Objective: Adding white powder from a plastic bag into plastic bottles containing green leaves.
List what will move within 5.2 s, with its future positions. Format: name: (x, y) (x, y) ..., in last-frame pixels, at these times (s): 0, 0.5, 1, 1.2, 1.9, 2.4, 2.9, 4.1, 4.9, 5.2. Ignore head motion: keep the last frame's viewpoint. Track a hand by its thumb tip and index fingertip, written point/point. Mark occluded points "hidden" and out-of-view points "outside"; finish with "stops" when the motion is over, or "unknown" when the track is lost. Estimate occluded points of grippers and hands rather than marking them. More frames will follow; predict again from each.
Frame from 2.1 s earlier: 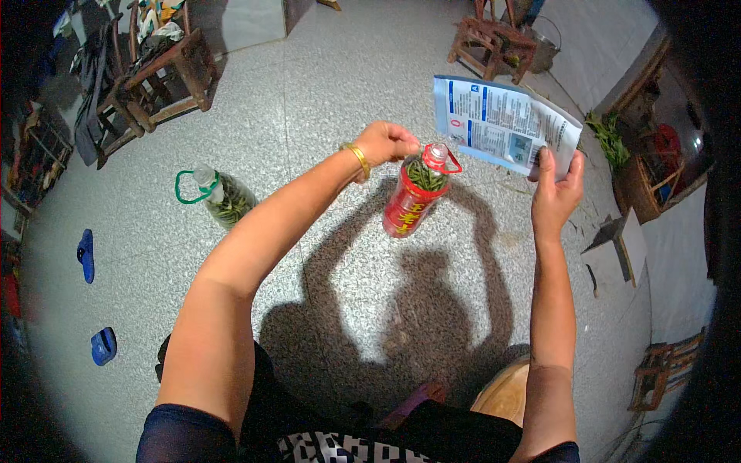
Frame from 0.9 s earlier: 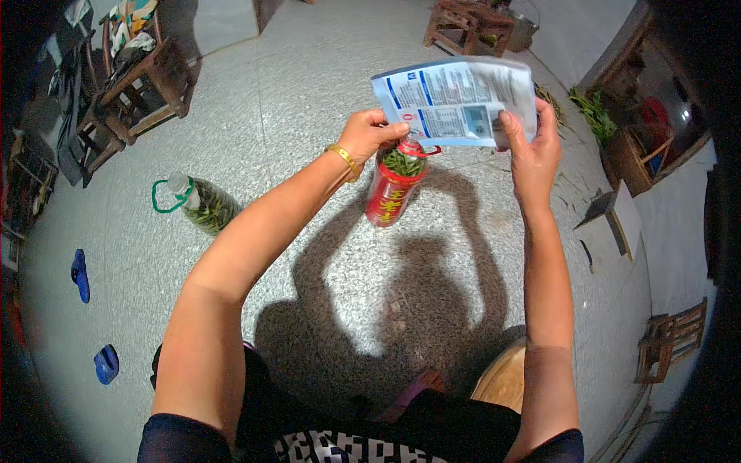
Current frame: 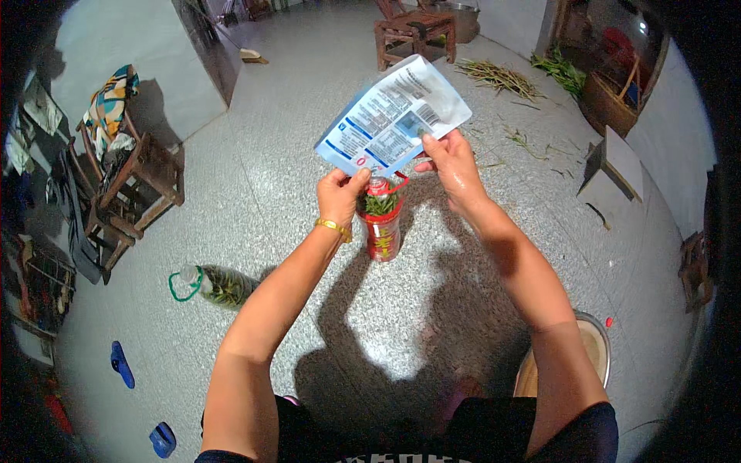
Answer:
right hand: (422, 136)/(416, 130) (467, 100)/(471, 88) (445, 113)/(444, 112) (457, 104)/(447, 95) (409, 150)/(403, 154) (401, 160)/(396, 158) (403, 169)/(392, 150) (392, 161)/(389, 156) (421, 131)/(423, 118) (436, 119)/(438, 111)

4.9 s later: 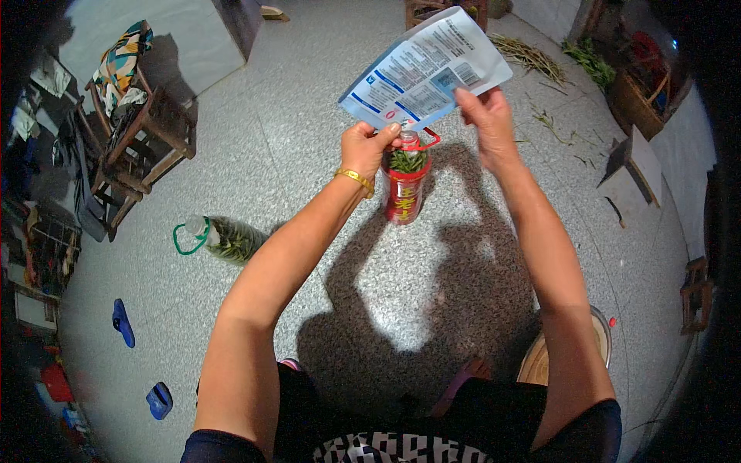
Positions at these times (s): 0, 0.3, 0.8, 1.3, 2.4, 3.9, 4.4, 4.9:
blue and white plastic bag: (425, 72) (430, 76) (426, 77) (434, 76) (437, 85) (443, 84) stops
left hand: (396, 125)/(393, 127) (397, 125)/(394, 127) (394, 126)/(392, 125) (397, 127)/(395, 129) (381, 112)/(392, 123) (394, 116)/(397, 124) (395, 116)/(398, 122) (388, 115)/(393, 121)
right hand: (460, 89)/(462, 78) (480, 78)/(480, 72) (491, 80)/(482, 86) (488, 82)/(484, 81) (498, 92)/(492, 92) stops

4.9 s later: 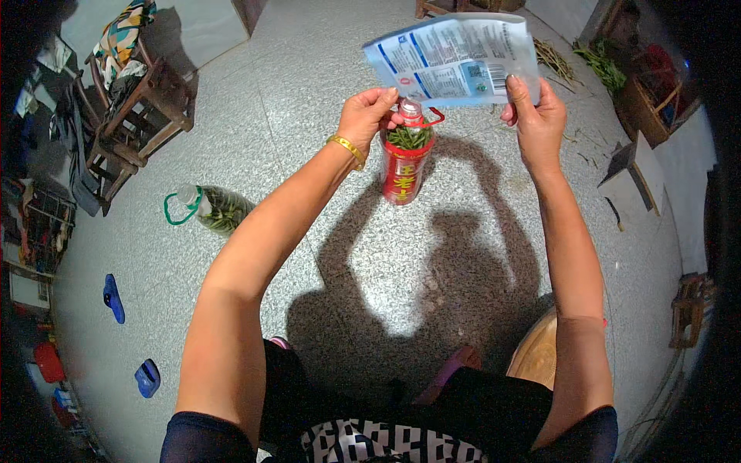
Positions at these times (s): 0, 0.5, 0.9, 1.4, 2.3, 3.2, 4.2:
blue and white plastic bag: (456, 61) (453, 61) (455, 56) (455, 58) (475, 61) (545, 68) (506, 183)
left hand: (393, 90)/(398, 97) (392, 90)/(397, 97) (393, 89)/(398, 97) (393, 90)/(398, 97) (389, 89)/(400, 97) (373, 82)/(384, 89) (327, 156)/(337, 146)
right hand: (510, 79)/(505, 78) (507, 78)/(502, 78) (511, 76)/(506, 75) (509, 75)/(505, 77) (526, 84)/(521, 85) (513, 117)/(510, 112) (410, 114)/(421, 98)

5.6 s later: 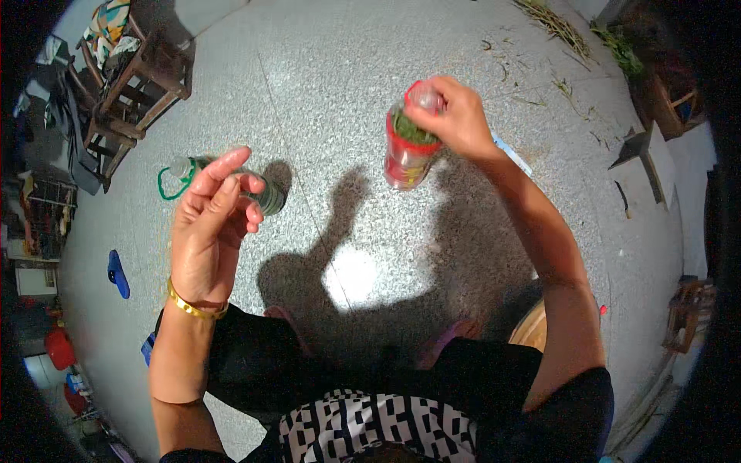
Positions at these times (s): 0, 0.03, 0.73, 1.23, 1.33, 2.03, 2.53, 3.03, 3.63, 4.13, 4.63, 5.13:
red-labeled plastic bottle of greens: (412, 142) (415, 137) (400, 151) (414, 125) (413, 119) (404, 134) (406, 112) (413, 116) (398, 117) (392, 120) (390, 155) (388, 153)
left hand: (231, 178)/(246, 154) (232, 179)/(247, 155) (240, 184)/(256, 159) (239, 185)/(257, 160) (243, 191)/(261, 166) (231, 202)/(256, 178) (227, 202)/(249, 177) (236, 199)/(255, 174) (238, 210)/(254, 180) (230, 210)/(246, 177) (235, 216)/(250, 181) (237, 218)/(253, 183)
right hand: (417, 104)/(427, 92) (418, 100)/(428, 87) (395, 161)/(406, 136) (416, 77)/(428, 70) (412, 88)/(420, 79) (403, 99)/(413, 83) (402, 78)/(420, 69) (410, 92)/(428, 82) (395, 112)/(410, 100) (391, 125)/(400, 110) (395, 123)/(398, 110) (385, 146)/(394, 125)

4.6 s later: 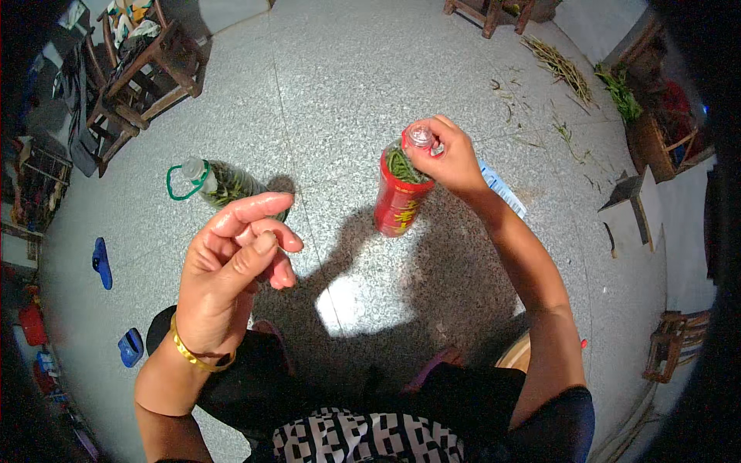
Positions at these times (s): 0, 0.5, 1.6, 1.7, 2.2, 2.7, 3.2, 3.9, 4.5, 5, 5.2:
red-labeled plastic bottle of greens: (404, 188) (398, 186) (403, 170) (402, 166) (396, 170) (413, 175) stops
clear green-handled bottle of greens: (228, 185) (228, 185) (228, 185) (228, 185) (228, 185) (228, 185) (241, 210) (242, 189) (248, 152) (243, 156) (227, 164)
left hand: (270, 235)/(283, 200) (271, 237)/(285, 203) (269, 233)/(281, 200) (263, 226)/(274, 195) (278, 225)/(284, 194) (350, 350)/(358, 337) (372, 349)/(363, 346) (348, 356)/(344, 351) (369, 335)/(367, 330) (359, 330)/(358, 320) (362, 331)/(362, 321)
right hand: (411, 157)/(415, 145) (400, 179)/(410, 160) (423, 134)/(415, 115) (422, 134)/(412, 117) (403, 130)/(403, 112) (326, 156)/(309, 129) (207, 209)/(210, 186) (204, 165)/(218, 150) (216, 116)/(234, 104) (215, 113)/(234, 102) (200, 133)/(208, 117)

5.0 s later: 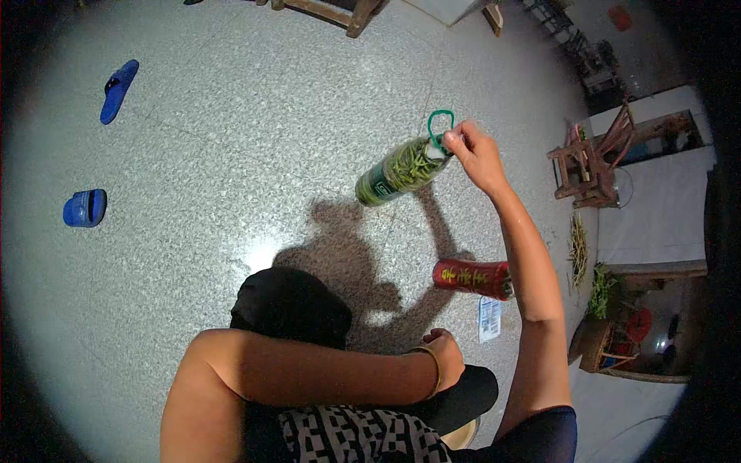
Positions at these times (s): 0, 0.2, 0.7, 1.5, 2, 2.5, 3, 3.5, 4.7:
blue and white plastic bag: (490, 318) (490, 318) (490, 318) (490, 318) (490, 318) (490, 318) (490, 318) (490, 318) (473, 391)
clear green-handled bottle of greens: (404, 169) (401, 172) (424, 191) (439, 233) (444, 228) (434, 233) (437, 235) (445, 229) (445, 229)
left hand: (432, 375)/(428, 366) (434, 376)/(430, 368) (432, 379)/(428, 371) (421, 379)/(416, 370) (424, 382)/(424, 373) (412, 371)/(404, 366) (410, 369)/(405, 363) (407, 363)/(413, 359) (376, 419)/(378, 410)
right hand: (447, 136)/(456, 140) (440, 150)/(447, 138) (479, 174)/(491, 182) (479, 219)/(494, 221) (484, 217)/(494, 223) (441, 237)/(462, 234) (461, 227)/(478, 227) (456, 330)/(462, 314) (462, 408)/(460, 404)

